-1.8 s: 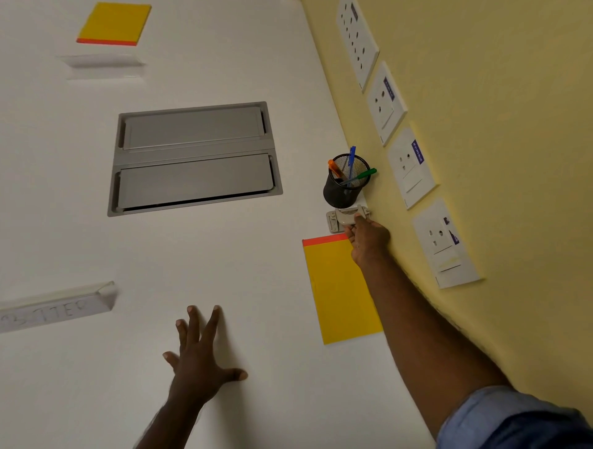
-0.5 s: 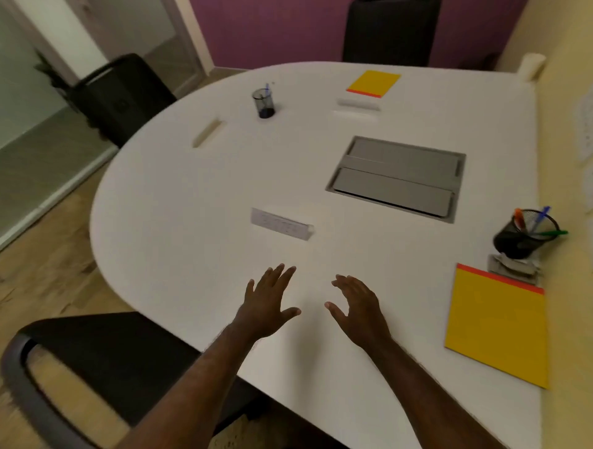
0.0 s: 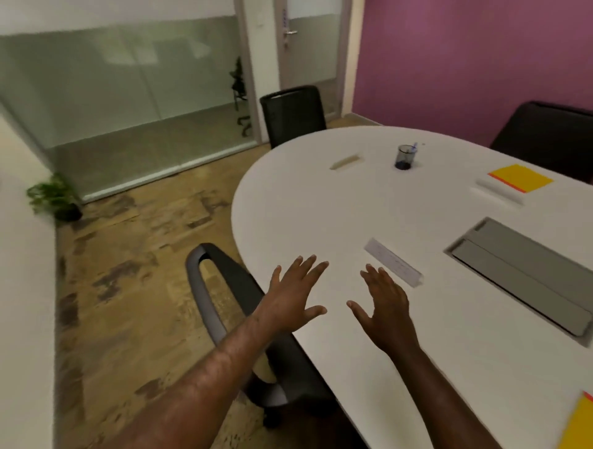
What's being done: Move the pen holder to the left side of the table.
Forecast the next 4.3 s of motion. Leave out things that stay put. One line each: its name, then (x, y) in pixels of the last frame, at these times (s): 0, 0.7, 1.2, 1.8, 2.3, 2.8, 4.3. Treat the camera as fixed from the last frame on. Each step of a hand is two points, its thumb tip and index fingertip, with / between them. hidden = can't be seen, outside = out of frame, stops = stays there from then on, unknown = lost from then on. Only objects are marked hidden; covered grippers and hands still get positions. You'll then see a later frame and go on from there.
left hand: (325, 307)/(323, 259) (187, 280)/(156, 241) (96, 252)/(69, 221) (103, 209)/(86, 183) (139, 167)/(131, 149) (167, 135)/(168, 122) (267, 79)/(273, 70)
right hand: (350, 302)/(364, 273) (217, 266)/(221, 230) (140, 229)/(149, 201) (140, 194)/(148, 174) (169, 165)/(178, 151) (184, 136)/(194, 126) (271, 80)/(281, 74)

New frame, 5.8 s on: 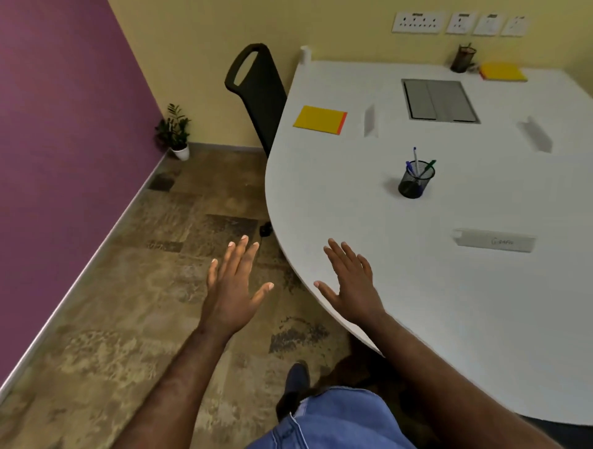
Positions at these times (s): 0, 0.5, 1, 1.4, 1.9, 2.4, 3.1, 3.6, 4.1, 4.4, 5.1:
black mesh pen holder with blue and green pens: (416, 180) (416, 180) (416, 180) (416, 180) (416, 180) (417, 177) (331, 156) (231, 117) (193, 81) (196, 47) (226, 23)
left hand: (270, 282)/(253, 242) (262, 212)/(256, 181) (275, 176)/(283, 153) (304, 169)/(314, 150) (332, 174)/(341, 159) (328, 181)/(339, 165) (289, 163)/(299, 145) (217, 130)/(220, 110) (190, 89)/(188, 70) (194, 56)/(190, 38) (221, 27)/(226, 13)
right hand: (316, 281)/(326, 247) (306, 220)/(319, 198) (321, 199)/(343, 187) (355, 191)/(381, 186) (396, 175)/(429, 187) (400, 172)/(428, 173) (310, 154)/(335, 148) (212, 118)/(236, 107) (180, 84)/(198, 70) (185, 52)/(200, 41) (216, 23)/(233, 16)

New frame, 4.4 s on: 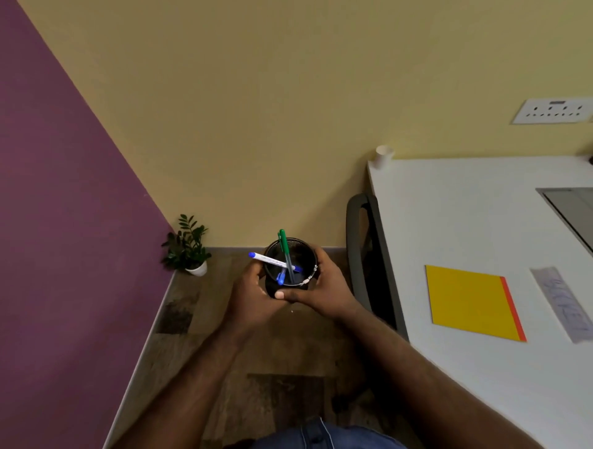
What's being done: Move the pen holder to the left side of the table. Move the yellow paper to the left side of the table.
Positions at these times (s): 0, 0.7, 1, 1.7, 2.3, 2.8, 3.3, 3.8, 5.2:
black mesh pen holder with blue and green pens: (290, 265) (307, 167) (336, 147) (402, 148) (439, 165) (489, 175) (508, 162) (506, 155) (504, 160)
left hand: (295, 294)/(284, 258) (303, 176)/(305, 149) (326, 154)/(333, 128) (391, 146)/(406, 133) (424, 159)/(447, 146) (437, 176)/(455, 166) (436, 181)/(456, 170) (437, 182)/(457, 170) (452, 230)/(468, 231)
right hand: (278, 296)/(295, 247) (295, 172)/(316, 153) (321, 150)/(345, 135) (386, 139)/(416, 134) (425, 145)/(456, 144) (475, 159)/(504, 162) (495, 147)/(522, 150) (497, 142)/(520, 145) (466, 287)/(481, 323)

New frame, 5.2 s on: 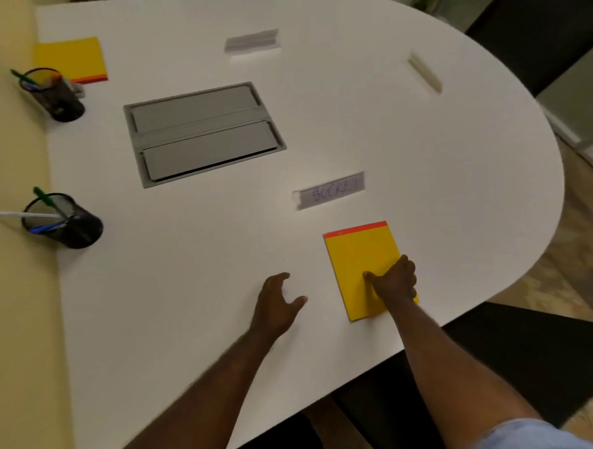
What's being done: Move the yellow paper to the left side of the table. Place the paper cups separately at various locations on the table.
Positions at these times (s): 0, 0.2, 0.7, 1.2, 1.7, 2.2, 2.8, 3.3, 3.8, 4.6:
yellow paper pad with red strip: (368, 269) (368, 269) (363, 270) (367, 271) (310, 261) (193, 271) (126, 288) (112, 292) (108, 295) (108, 295)
left hand: (306, 298)/(288, 275) (336, 290)/(315, 269) (365, 279)/(338, 263) (344, 271)/(340, 261) (266, 271)/(265, 257) (125, 343)/(111, 324) (171, 370)/(109, 354) (171, 368)/(109, 353) (163, 366)/(117, 351) outside
right hand: (365, 272)/(405, 259) (370, 275)/(409, 263) (371, 275)/(403, 266) (370, 274)/(406, 264) (319, 253)/(329, 244) (209, 256)/(210, 250) (144, 270)/(151, 266) (133, 271)/(147, 278) (168, 290)/(177, 279) outside

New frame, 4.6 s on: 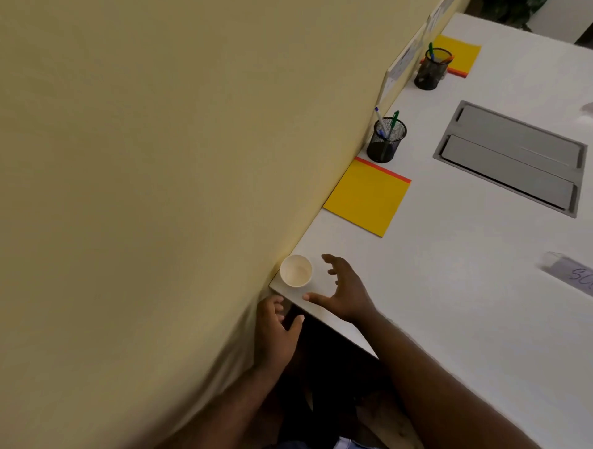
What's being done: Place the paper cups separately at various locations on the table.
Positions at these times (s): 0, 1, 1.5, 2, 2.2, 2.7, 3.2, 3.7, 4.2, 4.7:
white paper cup: (296, 271) (345, 256) (412, 220) (446, 213) (468, 212) (575, 214) (563, 242) (543, 247) (537, 246) (537, 246)
white paper cup: hidden hidden hidden hidden hidden (458, 216) (458, 214) (455, 220) (461, 227) (575, 286)
white paper cup stack: (296, 272) (341, 260) (407, 224) (441, 214) (456, 215) (450, 220) (452, 217) (450, 222) (455, 229) (562, 288)
left hand: (304, 317)/(286, 301) (341, 281)/(325, 246) (414, 243)/(401, 198) (444, 232)/(439, 191) (464, 232)/(457, 193) (458, 239)/(455, 199) (458, 238)/(455, 197) (456, 242)/(450, 201) (463, 253)/(456, 208) (574, 332)/(576, 256)
right hand: (303, 298)/(324, 256) (330, 268)/(353, 242) (410, 220)/(428, 204) (441, 209)/(464, 201) (459, 208)/(484, 203) (569, 206)/outside (552, 232)/(587, 241) (531, 239)/(572, 248) (564, 230)/outside (558, 305)/outside

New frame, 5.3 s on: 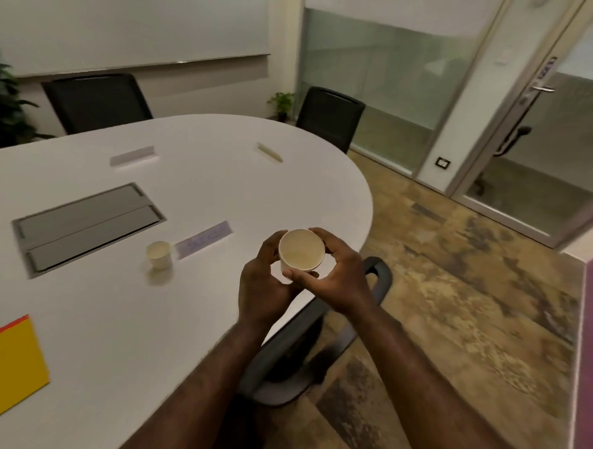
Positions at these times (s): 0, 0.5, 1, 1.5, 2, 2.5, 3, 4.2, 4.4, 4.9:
white paper cup: (301, 251) (497, 232) (530, 207) (502, 171) (454, 147) (389, 134) (346, 128) (295, 153) (296, 152) (303, 149)
white paper cup stack: (299, 256) (483, 237) (520, 213) (495, 177) (448, 153) (386, 139) (343, 140) (330, 151) (331, 149) (343, 137)
left hand: (324, 275)/(295, 232) (499, 255)/(473, 216) (531, 223)/(516, 195) (503, 185)/(492, 168) (452, 160)/(440, 146) (392, 144)/(379, 135) (348, 138)/(334, 136) (336, 151)/(325, 151) (337, 150)/(326, 148) (350, 139)/(337, 135)
right hand: (293, 269)/(314, 229) (476, 246)/(487, 218) (514, 212)/(528, 199) (491, 177)/(500, 170) (449, 151)/(448, 145) (390, 139)/(384, 132) (349, 134)/(338, 129) (299, 157)/(288, 153) (302, 157)/(288, 149) (336, 133)/(330, 131)

